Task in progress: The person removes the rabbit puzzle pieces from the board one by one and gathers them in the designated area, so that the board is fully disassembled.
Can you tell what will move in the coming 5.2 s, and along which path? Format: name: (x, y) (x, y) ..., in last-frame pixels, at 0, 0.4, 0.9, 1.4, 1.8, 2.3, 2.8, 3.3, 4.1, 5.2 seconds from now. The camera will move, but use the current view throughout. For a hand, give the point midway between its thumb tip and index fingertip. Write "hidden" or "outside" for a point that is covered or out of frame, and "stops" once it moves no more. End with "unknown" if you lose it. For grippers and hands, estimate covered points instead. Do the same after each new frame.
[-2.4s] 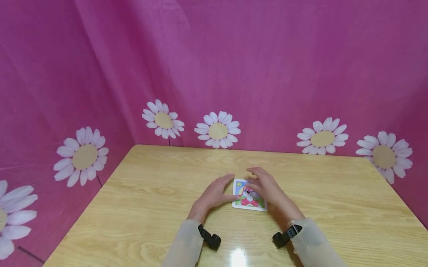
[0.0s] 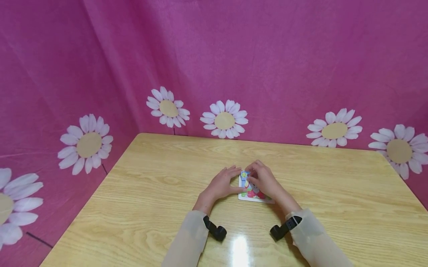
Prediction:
blue puzzle piece with yellow star: (245, 176) (245, 175) (247, 174) (255, 175) (262, 175) (270, 177) (278, 178) (284, 179) stops
right hand: (248, 173) (249, 172) (251, 171) (259, 171) (265, 171) (274, 172) (281, 174) (287, 175) stops

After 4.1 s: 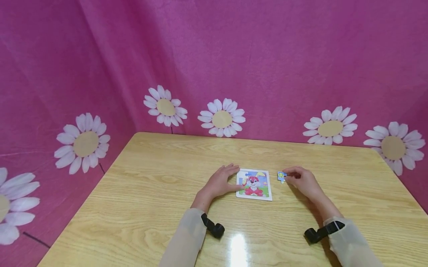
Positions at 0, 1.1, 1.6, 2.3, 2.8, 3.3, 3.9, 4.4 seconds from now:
right hand: (284, 173) (283, 173) (271, 170) (257, 173) stops

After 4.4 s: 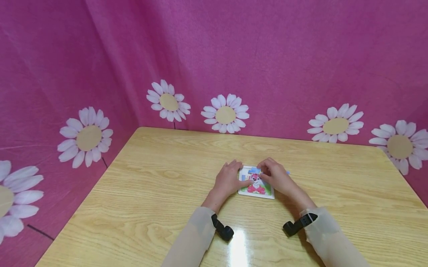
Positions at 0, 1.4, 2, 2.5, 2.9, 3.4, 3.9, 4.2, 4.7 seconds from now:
blue puzzle piece with red rabbit forehead: (254, 172) (260, 172) (269, 172) (279, 172) (287, 173) (296, 174) (300, 176) stops
right hand: (259, 170) (265, 168) (275, 168) (284, 168) (292, 169) (302, 171) stops

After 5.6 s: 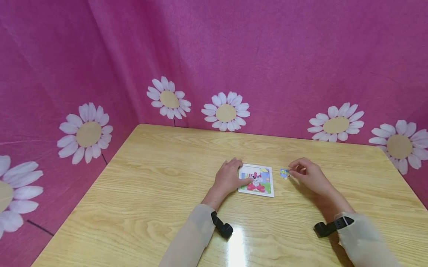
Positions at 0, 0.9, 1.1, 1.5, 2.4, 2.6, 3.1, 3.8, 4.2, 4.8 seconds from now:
blue puzzle piece with pale yellow corner: (265, 171) (265, 171) (265, 171) (264, 171) (264, 171) (264, 171) (268, 172) (284, 172) (292, 173) (305, 174)
right hand: (289, 168) (266, 171) (266, 170) (267, 170) (266, 169) (268, 168) (271, 167) (286, 168) (294, 168) (307, 170)

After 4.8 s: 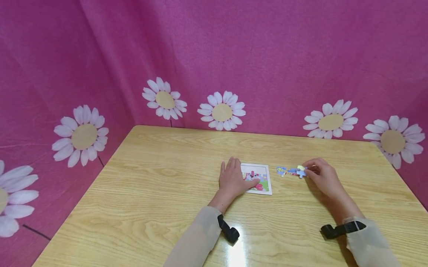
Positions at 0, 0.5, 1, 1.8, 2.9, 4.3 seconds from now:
blue puzzle piece with pale yellow corner: (301, 171) (309, 172) (311, 173) (311, 174) hidden (311, 174)
right hand: (303, 167) (311, 167) (312, 167) (310, 168) (287, 168) (249, 174)

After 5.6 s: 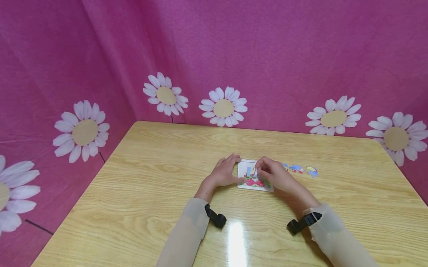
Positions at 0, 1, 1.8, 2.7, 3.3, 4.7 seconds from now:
blue puzzle piece with rabbit ear: (251, 172) (272, 175) (284, 177) (285, 178) (284, 178) hidden
right hand: (257, 169) (277, 171) (288, 173) (288, 175) (287, 173) (257, 171)

